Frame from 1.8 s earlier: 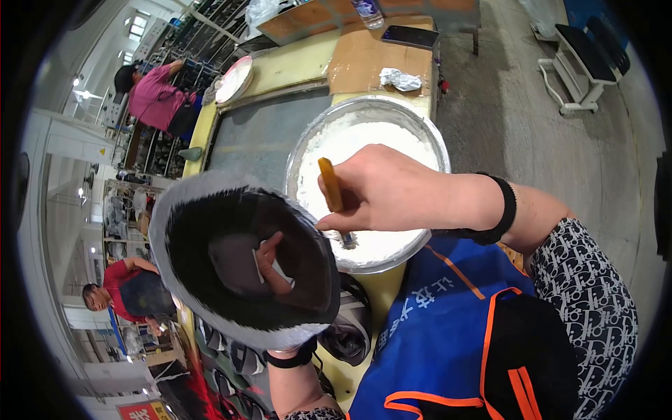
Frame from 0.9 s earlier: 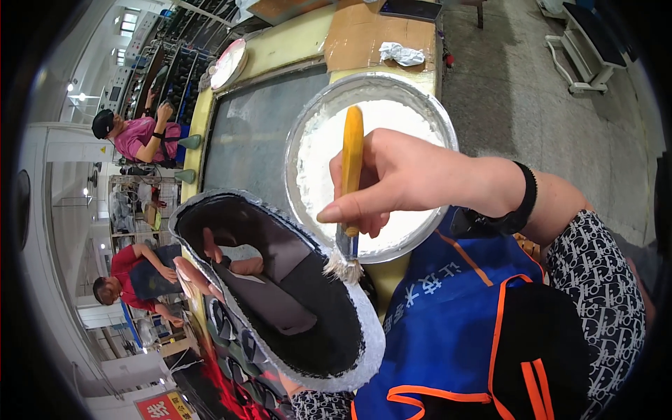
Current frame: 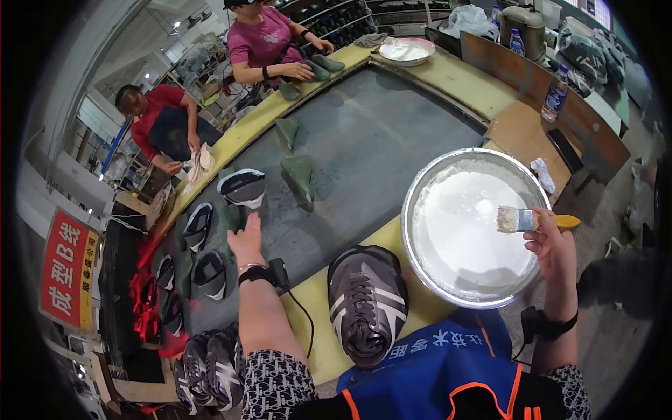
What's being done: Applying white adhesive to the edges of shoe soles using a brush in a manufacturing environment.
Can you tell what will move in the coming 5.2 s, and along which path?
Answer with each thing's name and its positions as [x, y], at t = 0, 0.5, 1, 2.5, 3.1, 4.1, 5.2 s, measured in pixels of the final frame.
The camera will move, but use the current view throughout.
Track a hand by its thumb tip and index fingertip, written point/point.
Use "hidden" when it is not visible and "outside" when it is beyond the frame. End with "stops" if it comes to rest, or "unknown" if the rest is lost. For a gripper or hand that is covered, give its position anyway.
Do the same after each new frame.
yellow-handled brush: [536, 220] [502, 243] [530, 242] [519, 207] [503, 225] [494, 248] [520, 235]
gray and white shoe upper: [368, 302] [366, 295] [318, 316] [441, 274] [444, 227] [458, 278] [243, 255]
left hand: [234, 226]/[247, 220] [356, 335]/[364, 286] [310, 323]/[305, 280] [420, 303]/[423, 300] [414, 257]/[414, 259] [414, 228]/[414, 212] [255, 258]/[256, 251]
right hand: [548, 214]/[537, 209] [497, 249]/[501, 244] [514, 246]/[521, 236] [509, 215]/[516, 218] [492, 235]/[503, 237] [479, 261]/[494, 268] [523, 227]/[526, 230]

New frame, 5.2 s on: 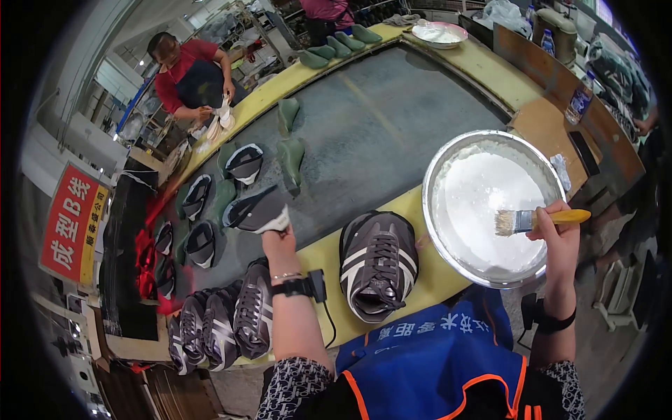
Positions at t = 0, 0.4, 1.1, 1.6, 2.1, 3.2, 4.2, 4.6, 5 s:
yellow-handled brush: [540, 219] [555, 226] [516, 226] [522, 224] [525, 232] [531, 214] [532, 202] [520, 212] [513, 208]
gray and white shoe upper: [257, 212] [233, 235] stops
gray and white shoe upper: [378, 264] [378, 264] [378, 264] [368, 177] [361, 230] [446, 250] [453, 228] [439, 193] [429, 202]
left hand: [267, 219]/[269, 213] [312, 210]/[314, 197] [319, 270]/[309, 222] [347, 221]/[345, 186] [340, 242]/[350, 233] [426, 249]/[436, 235] [428, 267]/[429, 263] [419, 230]/[418, 242] [405, 194]/[413, 205]
right hand: [543, 212]/[546, 216] [555, 220]/[558, 220] [510, 231]/[517, 229] [512, 228]/[519, 224] [520, 234]/[527, 233] [521, 218]/[524, 213] [526, 202]/[527, 209] [511, 217]/[515, 222] [500, 216]/[510, 216]

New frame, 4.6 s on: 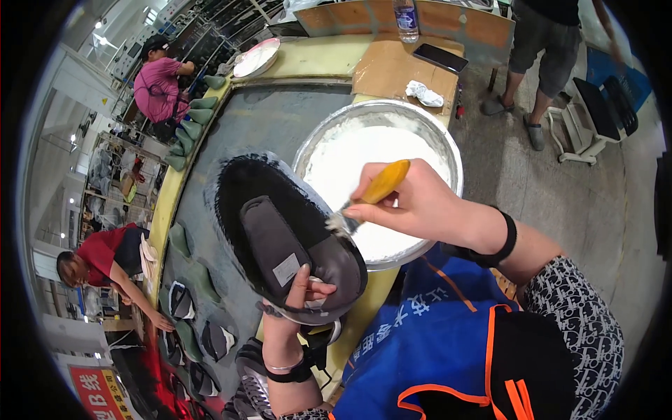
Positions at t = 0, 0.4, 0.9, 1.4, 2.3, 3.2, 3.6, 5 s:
yellow-handled brush: [369, 196] [356, 200] [353, 215] [362, 228] [407, 167] [393, 192] [407, 182] [364, 178]
gray and white shoe upper: [287, 237] [274, 257] [286, 293] [274, 286] [188, 256] stops
gray and white shoe upper: [323, 332] [323, 332] [323, 332] [323, 332] [323, 332] [303, 302] [240, 318] [329, 278]
left hand: [307, 268]/[318, 276] [268, 254]/[291, 250] [287, 252]/[251, 231] [239, 245]/[219, 228] [201, 274]/[206, 262] [333, 320]/[304, 286] [252, 328]/[249, 315] [348, 307]/[348, 295]
right hand: [358, 211]/[373, 207] [344, 221]/[362, 208] [341, 237]/[361, 229] [352, 250]/[372, 249] [413, 155]/[408, 159] [382, 203]/[387, 193] [399, 191]/[400, 184] [355, 194]/[366, 183]

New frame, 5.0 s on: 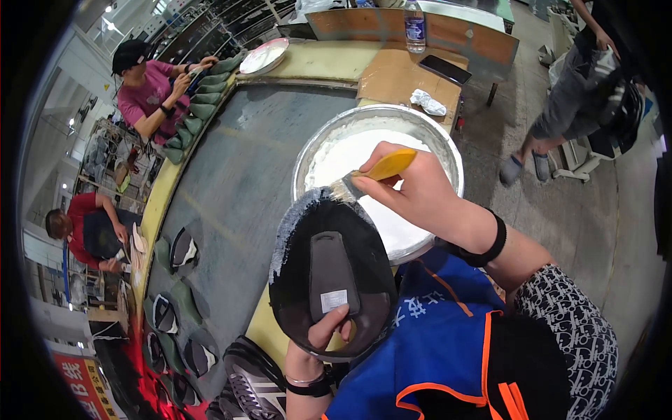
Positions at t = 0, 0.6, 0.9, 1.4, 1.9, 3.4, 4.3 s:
yellow-handled brush: [373, 174] [378, 199] [377, 229] [364, 239] [362, 239] [399, 170] [412, 165]
gray and white shoe upper: [332, 273] [315, 253] [294, 252] [277, 291] [275, 315] [208, 315] [208, 318]
gray and white shoe upper: [255, 380] [255, 380] [255, 380] [255, 380] [255, 380] [255, 380] [288, 339]
stack of gray and white shoe uppers: hidden hidden hidden hidden hidden [262, 374] [292, 321]
left hand: [346, 305]/[346, 294] [328, 281]/[334, 282] [310, 272]/[322, 274] [304, 274]/[291, 258] [282, 258]/[278, 249] [223, 324]/[226, 316] [307, 376]/[274, 339]
right hand: [363, 190]/[374, 180] [362, 210]/[382, 203] [370, 237]/[386, 229] [352, 257]/[376, 241] [347, 255]/[366, 260] [410, 158]/[402, 155] [421, 153]/[411, 150]

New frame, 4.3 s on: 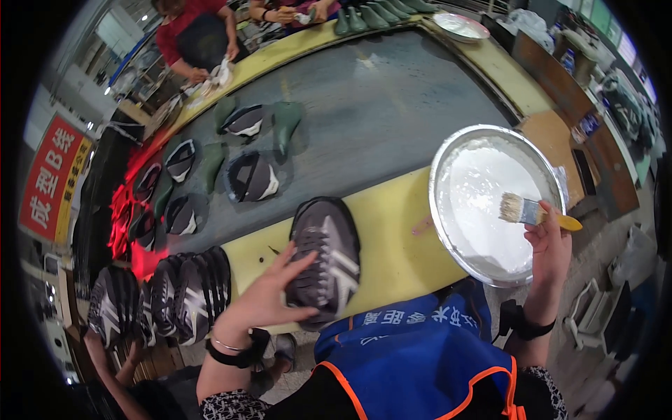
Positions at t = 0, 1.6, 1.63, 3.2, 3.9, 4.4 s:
yellow-handled brush: [539, 214] [525, 231] [524, 231] [536, 207] [523, 230] [544, 225]
gray and white shoe upper: [323, 262] [424, 222] [421, 221] [430, 220] [437, 214] [328, 149]
stack of gray and white shoe uppers: [327, 247] hidden hidden hidden hidden [386, 284]
left hand: [315, 309]/[317, 254] [407, 240]/[420, 230] [400, 240]/[412, 227] [436, 182]/[440, 165] [418, 149]/[432, 126] [318, 166]/[323, 156]
right hand: [552, 213]/[545, 203] [519, 235]/[523, 228] [518, 236]/[521, 228] [526, 209]/[535, 217] [515, 233]/[513, 249] [548, 220]/[541, 221]

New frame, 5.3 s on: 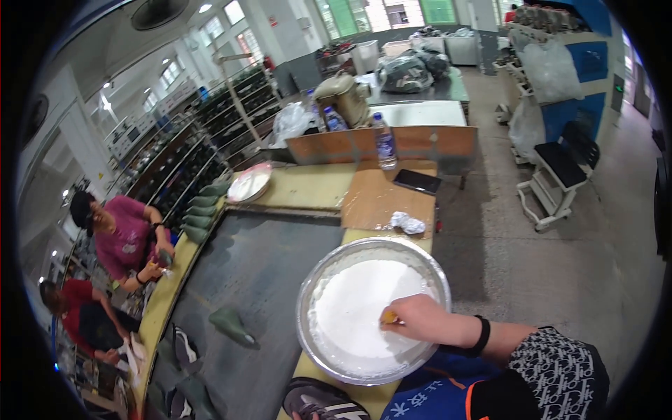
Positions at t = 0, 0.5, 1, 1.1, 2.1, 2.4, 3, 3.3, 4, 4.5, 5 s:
yellow-handled brush: [388, 318] [398, 292] [396, 306] [386, 319] [376, 297] [388, 329] [381, 327] [373, 329] [382, 337] [403, 304] [402, 306]
gray and white shoe upper: [326, 402] [322, 402] [318, 402] [342, 395] [359, 379] [340, 363] [333, 342] [329, 373] [347, 392] [206, 375] [225, 408]
left hand: outside/[317, 416] outside/[315, 419] [306, 409]/[320, 402] [329, 398]/[344, 394] [350, 396]/[352, 391] [329, 382]/[341, 387] [308, 367]/[303, 355] [300, 373]/[299, 350] [294, 361]/[264, 344] [224, 395]/[202, 388] outside/[239, 417]
right hand: [387, 330]/[391, 322] [394, 297]/[392, 295] [394, 314]/[397, 306] [382, 330]/[380, 321] [370, 309]/[375, 300] [384, 339]/[392, 337] [374, 343]/[389, 336] [363, 343]/[382, 332] [373, 346]/[383, 355] [399, 294]/[403, 301] [399, 294]/[404, 300]

